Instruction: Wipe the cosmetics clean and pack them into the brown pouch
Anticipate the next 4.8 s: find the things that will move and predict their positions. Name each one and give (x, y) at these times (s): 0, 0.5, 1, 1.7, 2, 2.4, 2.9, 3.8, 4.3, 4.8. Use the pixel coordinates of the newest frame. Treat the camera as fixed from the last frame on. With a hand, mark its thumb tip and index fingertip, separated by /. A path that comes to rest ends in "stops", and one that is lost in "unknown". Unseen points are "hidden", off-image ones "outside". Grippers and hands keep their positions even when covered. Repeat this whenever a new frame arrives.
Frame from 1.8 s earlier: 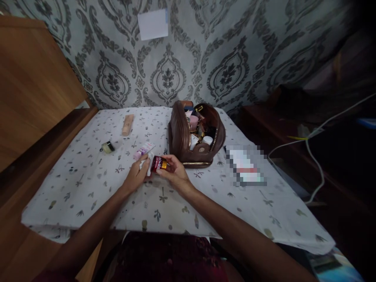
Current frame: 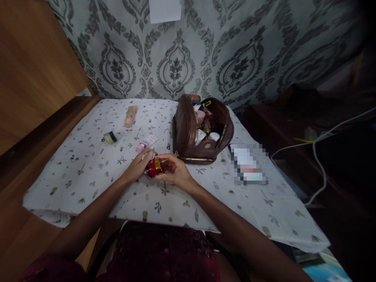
red jar with gold lid: (154, 167) (156, 163) (159, 165) (163, 164) (163, 163) (164, 165) (169, 166) (160, 165) (158, 167) (161, 169)
white wipe: (145, 159) hidden hidden (152, 169) (151, 167) (155, 163) (156, 170) (149, 162) (149, 159) (157, 167)
left hand: (154, 150)/(157, 157) (162, 169)/(163, 166) unknown
right hand: (155, 179)/(156, 159) (154, 172)/(159, 156) (152, 175)/(156, 153) (157, 169)/(160, 150) (159, 171)/(162, 152) (159, 171)/(162, 160) (158, 172)/(162, 163) (154, 176)/(159, 158) (153, 179)/(154, 160) (153, 178)/(154, 160)

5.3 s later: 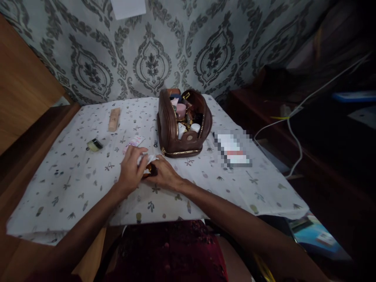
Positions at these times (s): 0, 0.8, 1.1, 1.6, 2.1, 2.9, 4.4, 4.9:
red jar with gold lid: (150, 169) (150, 170) (147, 169) (145, 168) (146, 170) (151, 168) (151, 180) (156, 167)
white wipe: (147, 160) (152, 166) (145, 159) (135, 172) (139, 166) (146, 171) (138, 180) (145, 187)
left hand: (145, 156)/(148, 153) (146, 170)/(154, 167) (141, 163)/(143, 162) (134, 167)/(139, 165) (137, 170)/(143, 162) (140, 175)/(147, 165) (146, 172)/(147, 177) (150, 177)/(151, 177)
right hand: (141, 179)/(144, 170) (141, 181)/(141, 164) (141, 181)/(142, 160) (141, 177)/(141, 160) (146, 180)/(142, 162) (152, 177)/(146, 160) (158, 192)/(151, 171) (159, 180)/(157, 158)

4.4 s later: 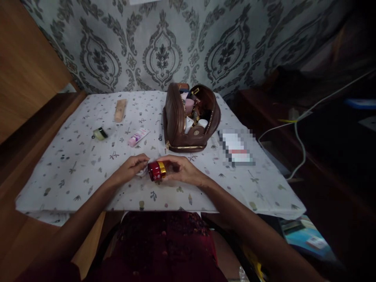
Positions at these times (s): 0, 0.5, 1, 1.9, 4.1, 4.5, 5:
red jar with gold lid: (157, 170) (163, 158) (208, 116) (192, 108) (191, 111) stops
white wipe: (143, 169) (149, 176) (147, 159) (154, 162) (100, 128) (108, 130) (122, 136)
pale green jar with dark lid: (100, 134) (100, 134) (100, 134) (100, 134) hidden hidden (131, 138)
left hand: (151, 162)/(151, 167) (155, 167)/(156, 168) (153, 148)/(149, 149) (158, 153)/(153, 161) (104, 126)/(110, 130) (108, 131)/(106, 128) (134, 136)/(130, 134)
right hand: (162, 182)/(156, 161) (164, 170)/(164, 149) (211, 124)/(214, 102) (193, 113)/(193, 106) (168, 195)/(174, 198) (142, 171)/(149, 175) (145, 162)/(143, 149)

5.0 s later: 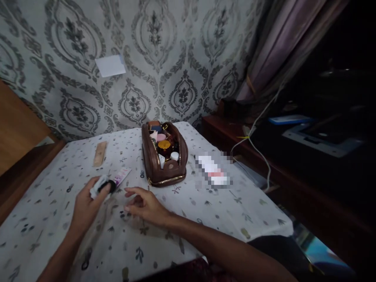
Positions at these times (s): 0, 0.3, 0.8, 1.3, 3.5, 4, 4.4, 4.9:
white wipe: (98, 186) (124, 191) (123, 192) (133, 194) hidden hidden hidden (133, 190)
pale green jar with dark lid: (107, 186) (134, 192) (129, 199) (134, 200) (136, 193) (140, 188) (140, 189) (138, 193)
left hand: (110, 183)/(107, 181) (130, 189)/(127, 188) (120, 182)/(126, 192) (129, 193)/(136, 191) unknown
right hand: (123, 212)/(122, 195) (125, 211)/(128, 196) (124, 218)/(128, 184) (125, 214)/(133, 178) (128, 210)/(132, 189) (134, 196)/(132, 190) (140, 184)/(138, 188) (141, 181)/(135, 185)

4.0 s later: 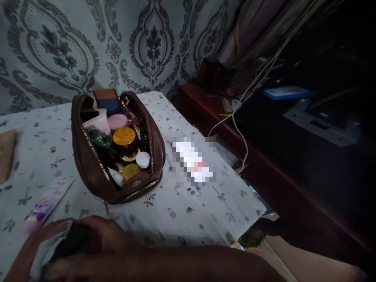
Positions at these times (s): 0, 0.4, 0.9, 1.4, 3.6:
white wipe: hidden hidden (60, 243) (45, 258) (49, 269)
pale green jar with dark lid: (70, 241) (66, 252) (72, 249) (57, 255) (69, 244)
right hand: outside/(63, 236) (55, 257)/(75, 230) (59, 245)/(59, 237) (48, 265)/(58, 239) (66, 238)/(77, 219)

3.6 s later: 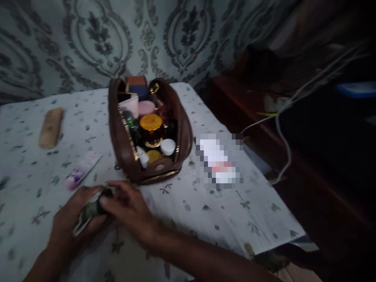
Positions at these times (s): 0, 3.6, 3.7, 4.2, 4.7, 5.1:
white wipe: (81, 222) hidden hidden hidden (103, 234) (105, 232)
pale green jar with dark lid: (96, 207) (153, 141) (153, 141) (150, 141) (151, 140) (147, 138)
right hand: (95, 200)/(103, 189) (157, 171)/(140, 173) (160, 170)/(143, 168) (163, 145)/(143, 149) (166, 150)/(151, 155) (166, 148)/(145, 151)

